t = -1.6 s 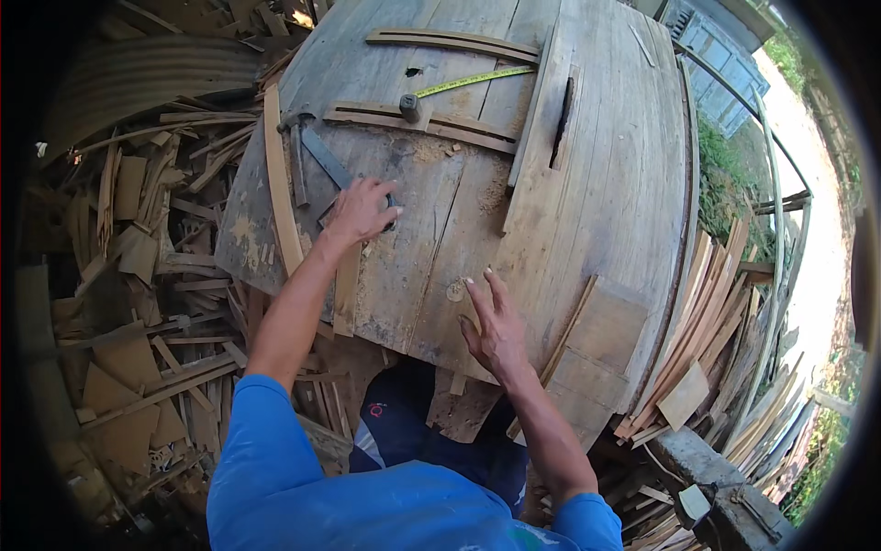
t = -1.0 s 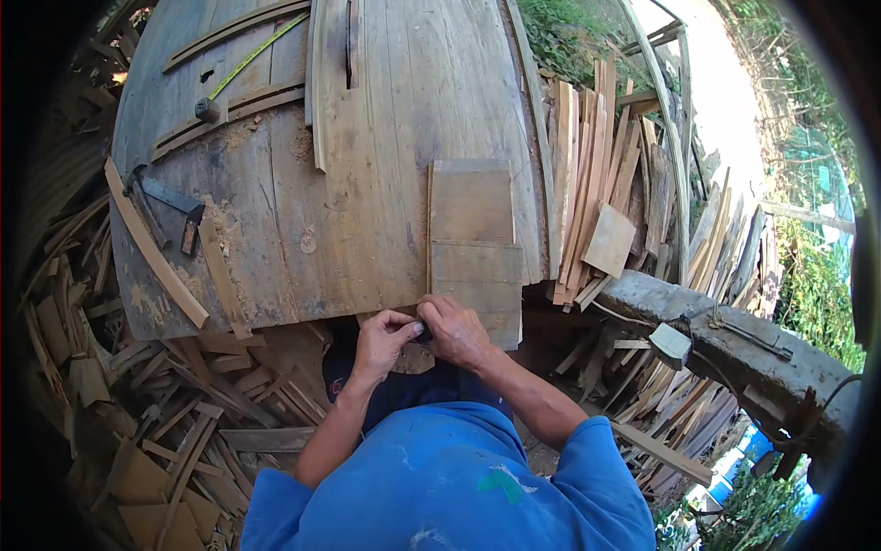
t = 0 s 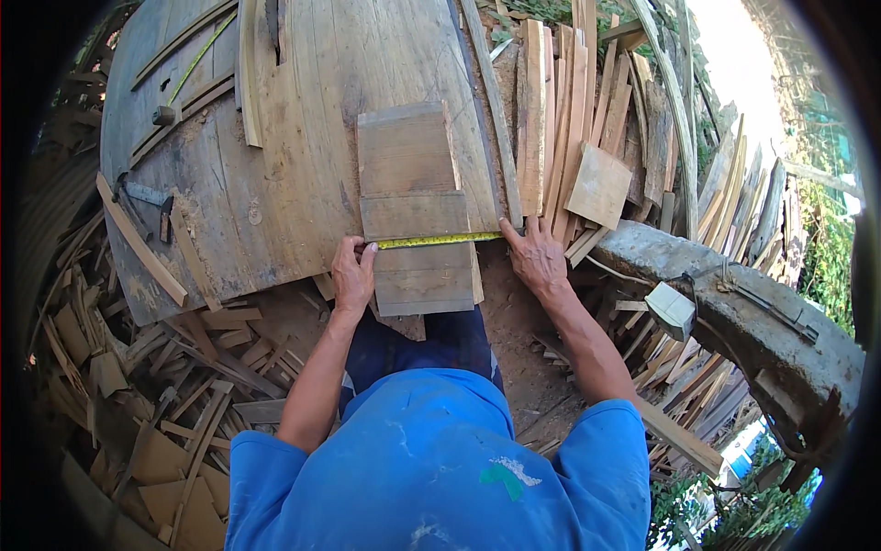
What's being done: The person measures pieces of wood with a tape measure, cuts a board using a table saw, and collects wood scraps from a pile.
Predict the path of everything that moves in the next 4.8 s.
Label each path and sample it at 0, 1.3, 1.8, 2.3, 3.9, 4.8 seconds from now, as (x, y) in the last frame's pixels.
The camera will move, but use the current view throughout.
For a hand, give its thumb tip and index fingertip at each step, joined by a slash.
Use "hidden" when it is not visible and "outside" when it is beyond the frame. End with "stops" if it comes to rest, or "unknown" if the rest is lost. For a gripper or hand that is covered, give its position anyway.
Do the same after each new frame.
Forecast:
black tape measure: (512, 236) (508, 229) (300, 241) (208, 232) stops
short grey wooden board: (418, 253) (418, 253) (418, 253) (433, 259) (292, 128) (296, 124)
wooden saw fence with slotted arms: (249, 58) (249, 58) (249, 58) (249, 58) (217, 62) (215, 61)
left hand: (373, 246)/(363, 243) (367, 252)/(357, 247) (250, 239)/(255, 237) (186, 111)/(175, 92) (237, 96)/(220, 74) (139, 201)/(133, 198)
right hand: (517, 246)/(507, 222) (516, 243)/(509, 222) (296, 255)/(282, 214) (453, 298)/(489, 262) (333, 112)/(346, 91) (335, 131)/(350, 97)

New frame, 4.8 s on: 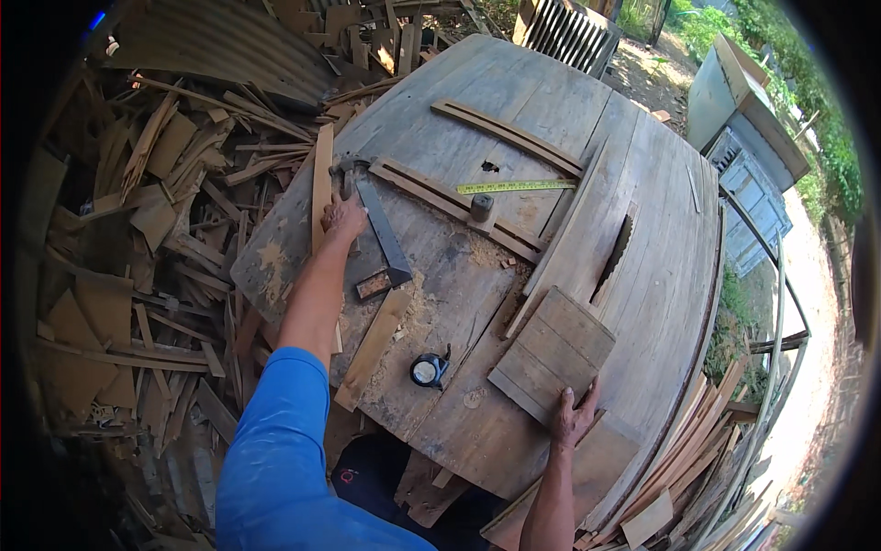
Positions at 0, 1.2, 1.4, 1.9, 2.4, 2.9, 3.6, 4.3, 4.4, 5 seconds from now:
short grey wooden board: (552, 357) (546, 343) (544, 344) (548, 346) (543, 344) (544, 320) (553, 271) (575, 237) stops
yellow measuring tape strip: (515, 186) (528, 187) (534, 183) (539, 172) (469, 248) (405, 246) stops
wooden saw fence with slotted arms: (560, 234) (560, 234) (560, 234) (560, 234) (560, 234) (555, 230) (525, 212) (526, 207) (528, 209) (538, 212)
left hand: (358, 209)/(353, 196) (487, 197)/(475, 188) (501, 184)/(497, 178) (499, 171)/(502, 171) (448, 210)/(457, 208) (505, 292)/(500, 273) (488, 261)/(485, 237) (510, 242)/(499, 217) (516, 232)/(503, 211) (524, 229)/(519, 215)
right hand: (570, 392)/(598, 377) (562, 377)/(589, 362) (559, 378)/(588, 363) (558, 384)/(589, 368) (556, 381)/(586, 365) (555, 352)/(585, 337) (521, 319)/(552, 294) (551, 282)/(575, 262) stops

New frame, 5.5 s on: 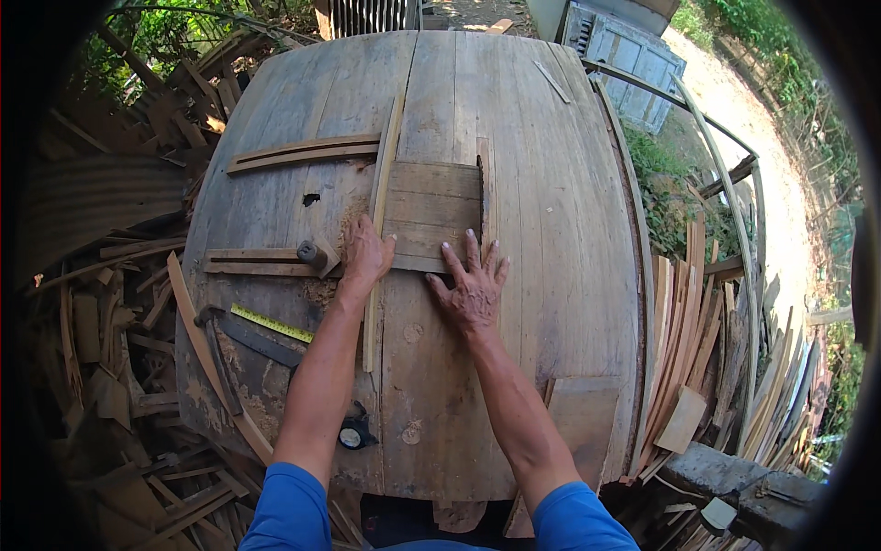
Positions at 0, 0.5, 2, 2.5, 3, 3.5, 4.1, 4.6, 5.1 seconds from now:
short grey wooden board: (431, 216) (425, 216) (413, 216) (407, 269) (421, 408) (409, 423) (435, 479) (379, 456) (331, 449)
dark clamp knob with wooden block: (311, 253) (315, 253) (329, 248) (332, 245) (341, 237) (309, 251) stops
left hand: (386, 234)/(366, 220) (321, 238)/(296, 244) (347, 237)/(328, 237) (347, 236)/(338, 233) (362, 253)/(355, 250) (370, 286)/(360, 261) (466, 483)/(455, 451) (414, 444)/(404, 414) (381, 438)/(365, 412)
right hand: (433, 278)/(447, 243) (421, 294)/(418, 263) (376, 234)/(387, 201) (410, 288)/(418, 252) (429, 431)/(454, 399) (429, 427)/(453, 393) (530, 513)/(538, 491) (690, 526)/(724, 523) (703, 516)/(729, 515)

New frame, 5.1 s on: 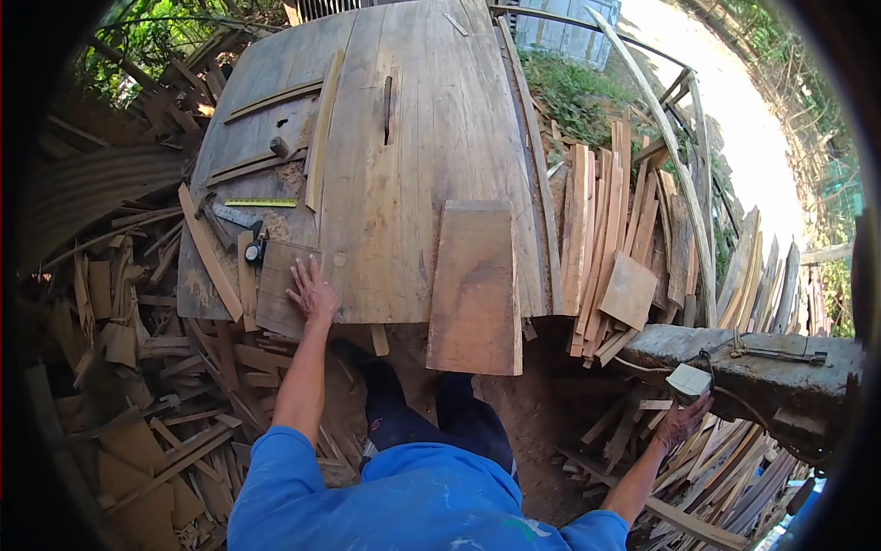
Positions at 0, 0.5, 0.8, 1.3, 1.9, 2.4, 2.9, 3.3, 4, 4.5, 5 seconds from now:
short grey wooden board: (289, 289) (289, 287) (273, 287) (270, 279) stops
long reddish-brown wooden board: (475, 287) (475, 287) (447, 275) (363, 226) (358, 200) (361, 172) (363, 188) (378, 263) (409, 279) (375, 241) (358, 193)
left hand: (330, 285)/(317, 258) (346, 280)/(344, 257) (329, 270)/(322, 248) (370, 316)/(364, 255) (361, 279)/(366, 224) (365, 246)/(368, 190) (385, 258)/(372, 214) (371, 284)/(347, 268) (368, 229)/(350, 211) (399, 332)/(394, 273) (376, 275)/(373, 214)
right hand: (680, 399)/(711, 392) (510, 391)/(518, 344) (475, 362)/(472, 321) (391, 310)/(384, 264) (380, 276)/(377, 231) (403, 239)/(410, 210) (408, 270)/(410, 238) (432, 355)/(443, 328) (452, 329)/(472, 312) (416, 328)/(414, 285) (390, 268)/(388, 228)

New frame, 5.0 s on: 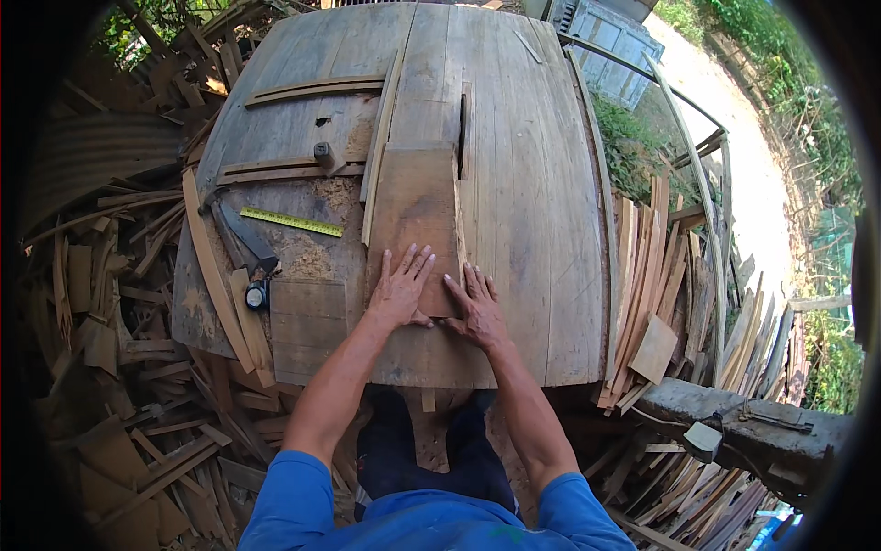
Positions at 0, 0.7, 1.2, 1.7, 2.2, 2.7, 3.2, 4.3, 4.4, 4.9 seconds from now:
long reddish-brown wooden board: (416, 230) (418, 181) (422, 162) (426, 145) (430, 132) (430, 121) (433, 114) (435, 105) stops
right hand: (443, 321)/(448, 276) (473, 272)/(483, 248) (473, 243)/(477, 227) (471, 224)/(469, 205) (468, 209)/(467, 191) (468, 194)/(467, 178) (469, 184)/(468, 169) (468, 170)/(467, 155) stops

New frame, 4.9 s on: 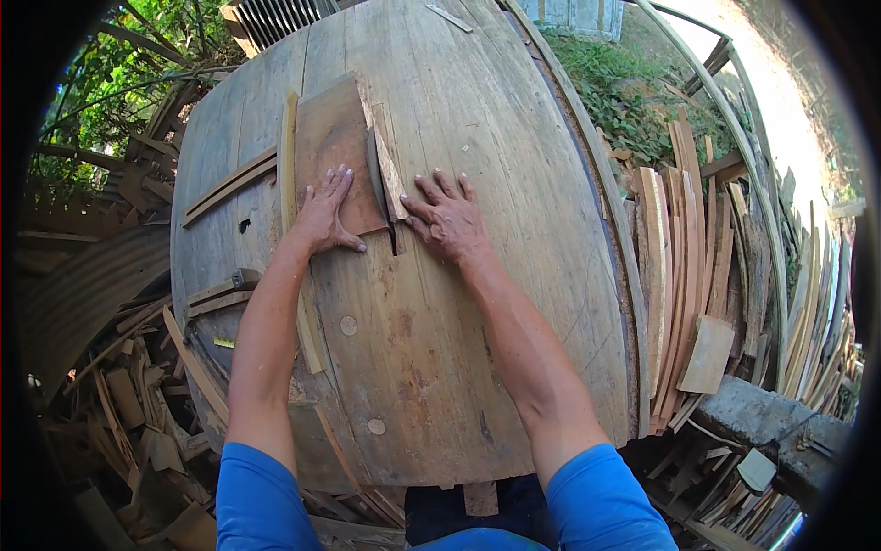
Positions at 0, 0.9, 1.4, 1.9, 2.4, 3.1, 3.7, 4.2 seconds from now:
long reddish-brown wooden board: (335, 160) (334, 121) (334, 104) (334, 76) (382, 59) (504, 171) (559, 373) (559, 373)
thin tapered wood offcut: (390, 172) (395, 124) (450, 122) (446, 122) (461, 112) (603, 281) hidden hidden
right hand: (411, 220)/(406, 198) (425, 165)/(409, 144) (455, 183)/(455, 156) (470, 184)/(461, 153) (477, 163)/(480, 140) (619, 351)/(622, 329) (494, 505)/(488, 491) (354, 461)/(367, 434)

